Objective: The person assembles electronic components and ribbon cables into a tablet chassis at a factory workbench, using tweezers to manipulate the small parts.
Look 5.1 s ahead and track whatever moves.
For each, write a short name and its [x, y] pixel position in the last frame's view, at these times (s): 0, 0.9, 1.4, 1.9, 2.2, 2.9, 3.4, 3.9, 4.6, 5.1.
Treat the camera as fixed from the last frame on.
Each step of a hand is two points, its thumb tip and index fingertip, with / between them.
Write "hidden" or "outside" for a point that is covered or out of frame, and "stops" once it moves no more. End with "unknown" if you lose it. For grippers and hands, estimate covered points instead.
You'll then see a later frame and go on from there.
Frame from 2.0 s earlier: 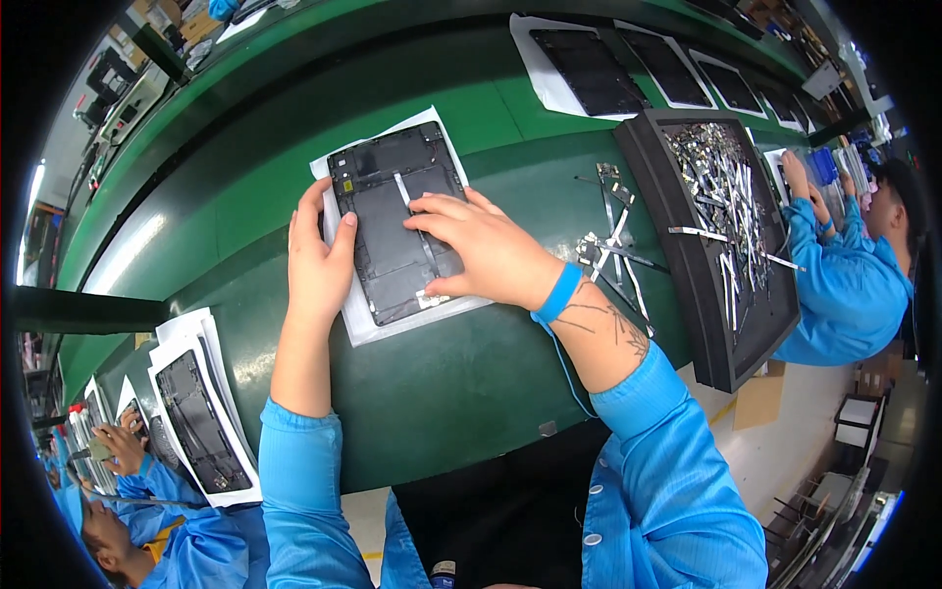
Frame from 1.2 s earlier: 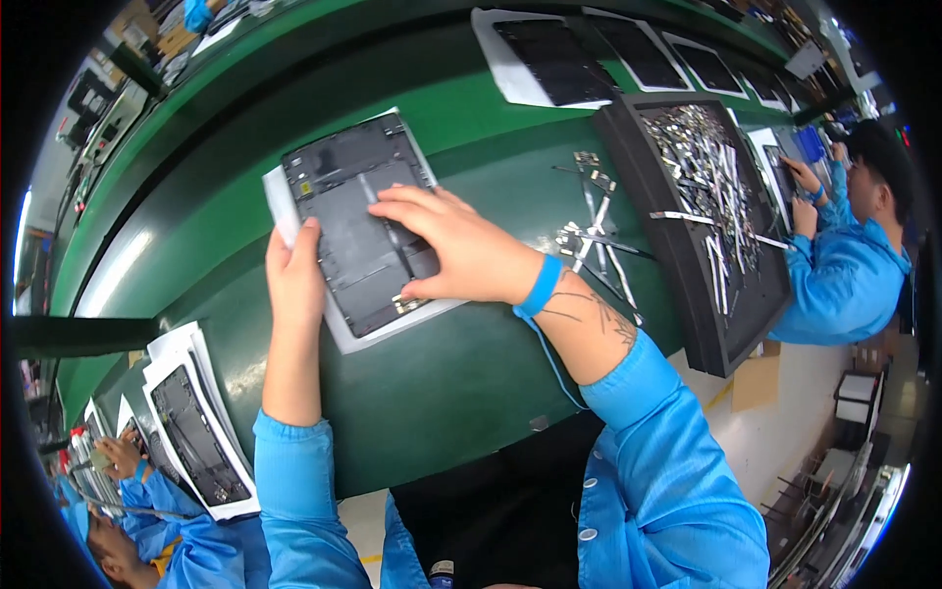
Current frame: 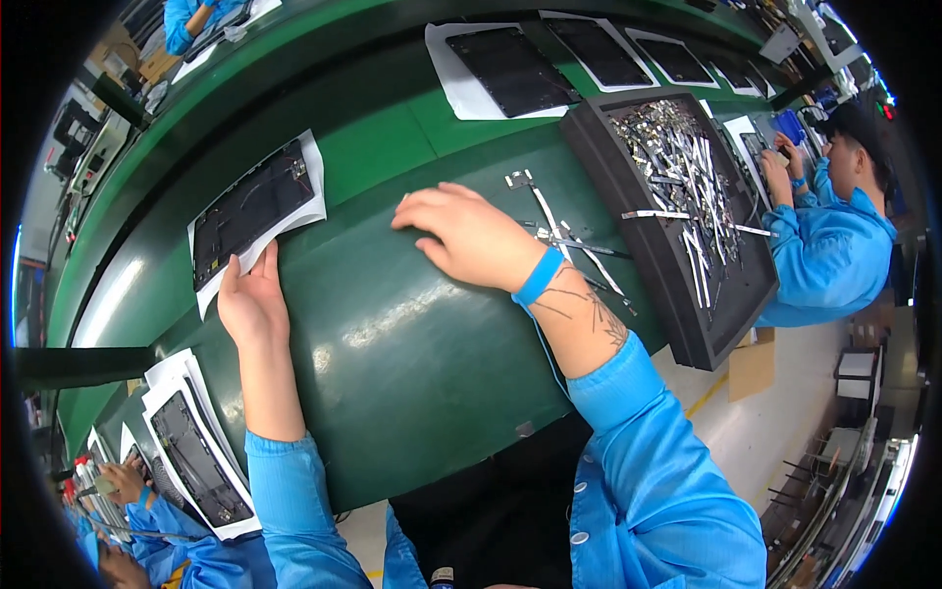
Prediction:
black tablet chassis: [253, 211] [226, 212] [192, 251] stops
white foam sheet: [294, 218] [275, 225] [215, 288] stops
black tablet chassis: [511, 69] [511, 69] [511, 69] [511, 69] [511, 69] [511, 69] [511, 69] [466, 79] [387, 199] [376, 209]
white foam sheet: [465, 82] [465, 82] [465, 82] [465, 82] [465, 82] [465, 82] [465, 82] [424, 92] [314, 231] [307, 212]
ribbon cable with small circuit board: hidden [422, 233] [408, 267] [395, 261] [393, 253] [344, 225] [339, 223] [336, 222] [244, 233] [264, 226]
left hand: [231, 255]/[235, 232] [234, 260]/[216, 255] [376, 295]/[368, 253] [374, 293]/[366, 268] [369, 287]/[362, 263] [356, 270]/[339, 263] [359, 266]/[344, 263] [353, 269]/[337, 265] [275, 246]/[275, 233] [306, 255]/[302, 241]
right hand: [424, 244]/[400, 223] [422, 244]/[413, 226] [407, 251]/[385, 249] [418, 225]/[405, 215] [420, 222]/[415, 201] [411, 228]/[414, 182] [430, 165]/[449, 135] [433, 170]/[457, 130] [355, 332]/[357, 303] [435, 213]/[440, 183]

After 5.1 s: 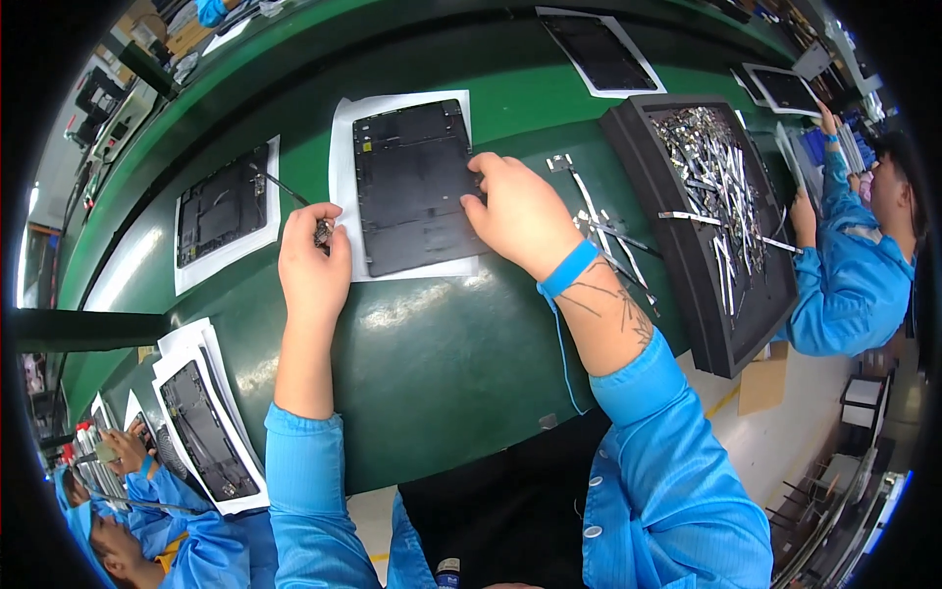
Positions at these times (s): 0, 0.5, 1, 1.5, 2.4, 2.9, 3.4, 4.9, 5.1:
ribbon cable with small circuit board: [296, 197] [309, 195] [358, 195] [401, 196] [405, 195] [406, 194] [406, 195] [415, 202] [416, 198]
left hand: [336, 229]/[334, 215] [343, 251]/[348, 236] [389, 240]/[389, 215] [400, 243]/[398, 232] [404, 249]/[403, 234] stops
right hand: [472, 197]/[479, 168] [444, 230]/[453, 228] [441, 236]/[445, 229] [435, 240]/[433, 233] [438, 247]/[434, 239] [439, 251]/[439, 244] [436, 252]/[435, 243] [434, 248]/[432, 245] [436, 241]/[433, 240]

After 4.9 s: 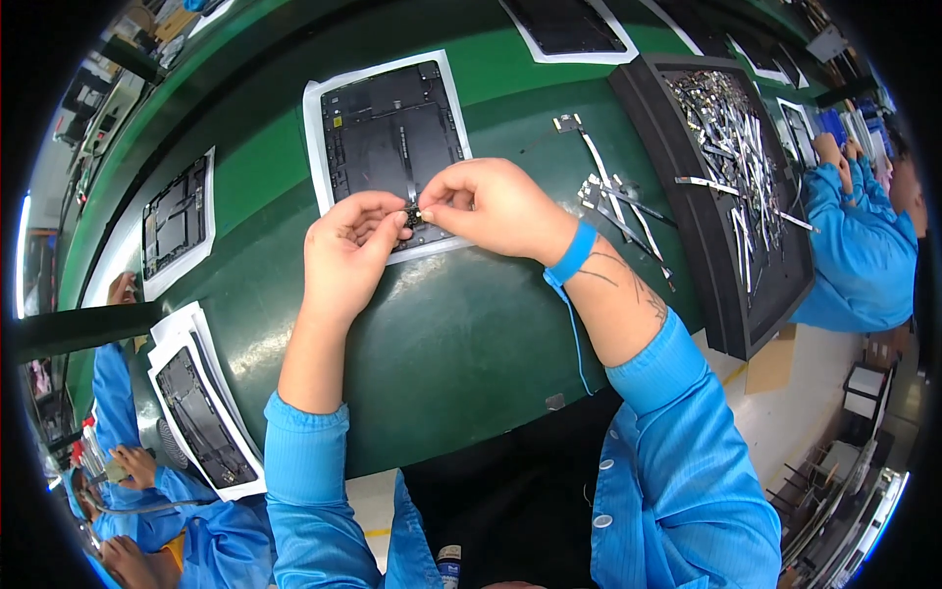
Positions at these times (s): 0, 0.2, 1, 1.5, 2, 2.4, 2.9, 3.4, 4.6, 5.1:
left hand: [398, 215]/[400, 203] [398, 213]/[400, 206] [397, 218]/[399, 220] [386, 203]/[388, 192] [384, 207]/[388, 196] [391, 208]/[398, 200] [392, 209]/[399, 203] [387, 219]/[398, 209] [388, 218]/[397, 208] [327, 197]/[308, 169]

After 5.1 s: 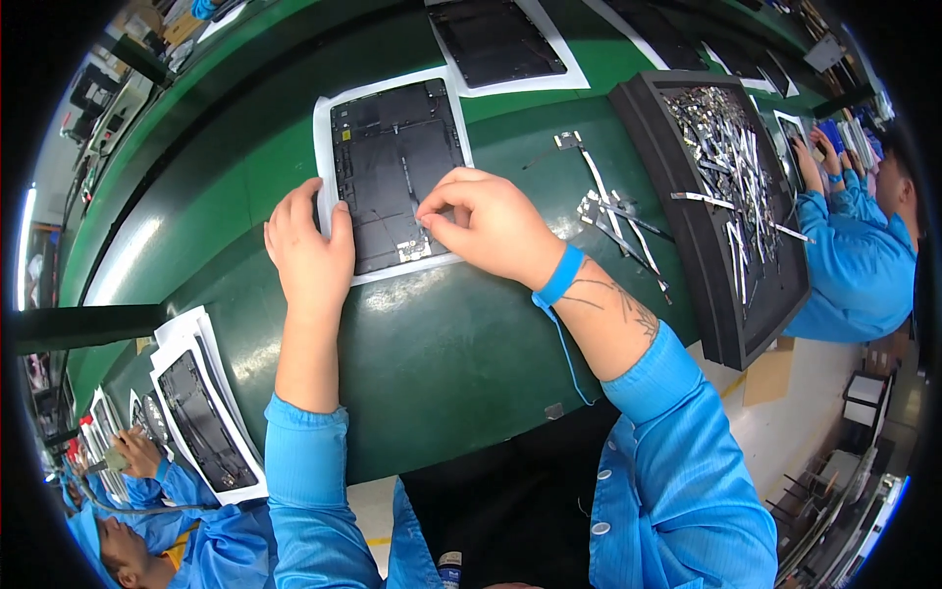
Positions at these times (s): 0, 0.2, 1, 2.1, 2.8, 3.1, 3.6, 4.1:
black tablet chassis: [399, 177] [397, 176] [403, 173] [253, 174] [245, 168] [237, 166] [206, 184] [206, 184]
white foam sheet: [324, 165] [325, 155] [317, 158] [304, 194] [293, 188] [281, 194] [226, 239] [226, 239]
ribbon cable with small circuit board: [408, 186] [412, 182] [409, 184] [260, 172] [250, 168] [243, 168] [200, 199] [200, 199]
left hand: [336, 207]/[317, 179] [349, 208]/[332, 175] [341, 202]/[326, 169] [259, 203]/[251, 202] [240, 218]/[252, 199] [256, 213]/[246, 202] [340, 208]/[340, 200] [355, 211]/[356, 204]
right hand: [429, 223]/[426, 217] [429, 225]/[425, 216] [440, 190]/[439, 182] [436, 195]/[435, 189] [432, 205]/[432, 200] [431, 211]/[431, 205] [431, 216]/[432, 211] [433, 220]/[429, 172]

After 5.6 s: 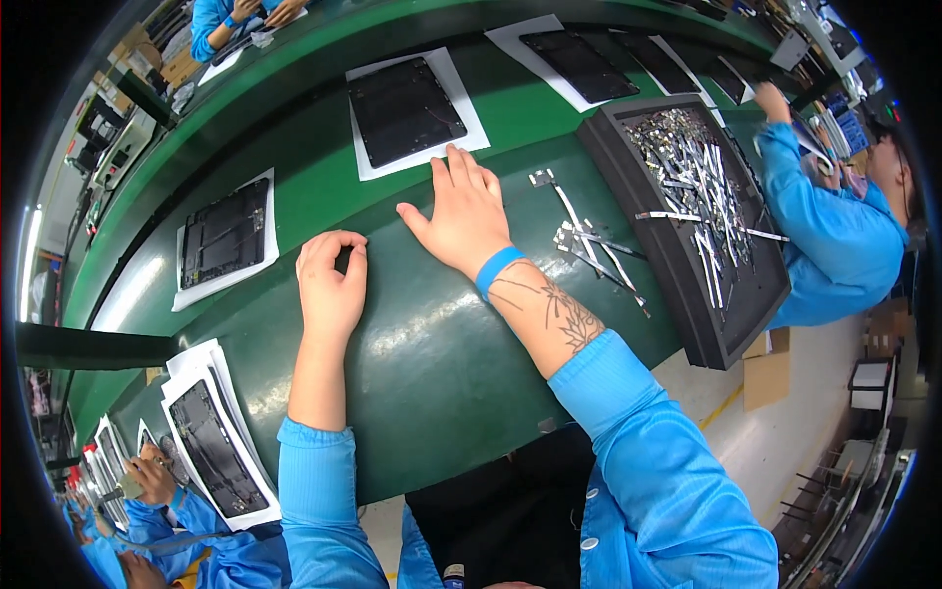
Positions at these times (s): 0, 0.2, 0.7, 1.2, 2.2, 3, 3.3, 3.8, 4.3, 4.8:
black tablet chassis: [403, 110] [403, 110] [403, 110] [403, 110] [378, 162] [400, 200] [409, 204] [406, 211] [401, 213] [397, 210]
white foam sheet: [390, 168] [390, 168] [390, 168] [390, 168] [434, 150] [460, 265] [464, 273] [472, 266] [472, 266] [466, 248]
left hand: [357, 249]/[357, 245] [357, 249]/[358, 246] [358, 250]/[357, 246] [357, 251]/[357, 247] [315, 248]/[308, 229] [350, 253]/[343, 217] [355, 260]/[349, 219] [349, 260]/[355, 221] [341, 256]/[346, 220] [345, 261]/[343, 213]
right hand: [409, 206]/[440, 159] [412, 202]/[443, 159] [416, 198]/[447, 154] [420, 197]/[452, 154] [415, 217]/[415, 216] [472, 181]/[479, 161] [463, 191]/[464, 164] [458, 196]/[456, 166] [449, 207]/[462, 178] [431, 217]/[452, 176]

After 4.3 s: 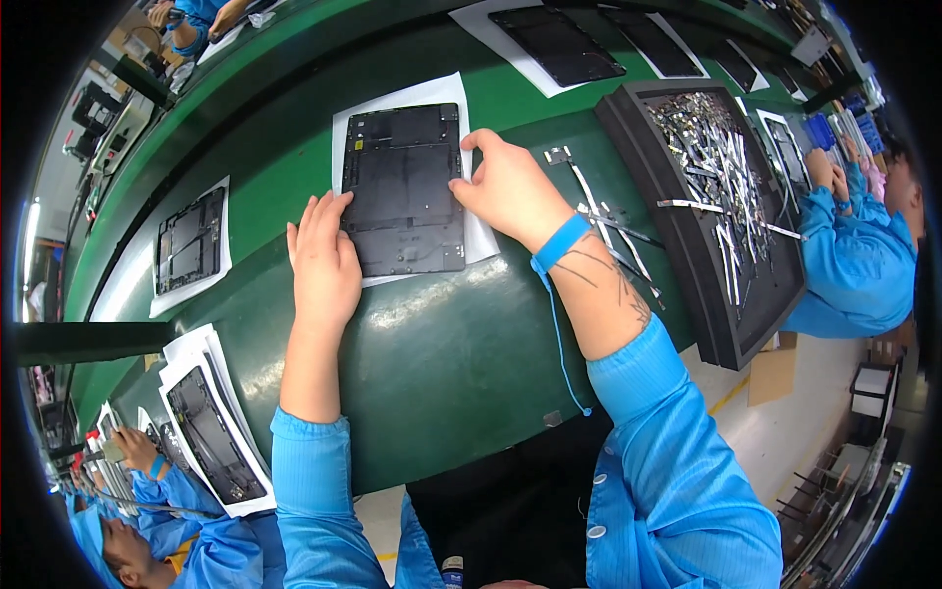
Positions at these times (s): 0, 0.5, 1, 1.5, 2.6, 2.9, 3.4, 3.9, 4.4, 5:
black tablet chassis: [403, 190] [400, 186] [395, 178] [383, 212] [373, 206] stops
white foam sheet: [478, 247] [474, 229] [408, 243] [419, 282] [425, 153] stops
ribbon cable with small circuit board: [583, 184] [583, 184] [583, 184] [583, 184] [511, 134] [523, 147] [385, 221] [349, 219] [390, 188] [381, 188]
left hand: [340, 235]/[345, 197] [345, 241]/[342, 190] [318, 216]/[315, 186] [326, 234]/[305, 187] [371, 241]/[385, 230] [375, 240]/[387, 232] [379, 245]/[382, 227] [351, 230]/[350, 224] [381, 230]/[380, 225] [376, 227]/[375, 222]
right hand: [456, 184]/[471, 153] [437, 194]/[460, 150] [444, 177]/[443, 135] [448, 196]/[440, 173] [521, 141]/[525, 136] [531, 96]/[538, 90] [418, 221]/[397, 221] [426, 209]/[423, 193] [419, 236]/[419, 226] [414, 238]/[422, 230]

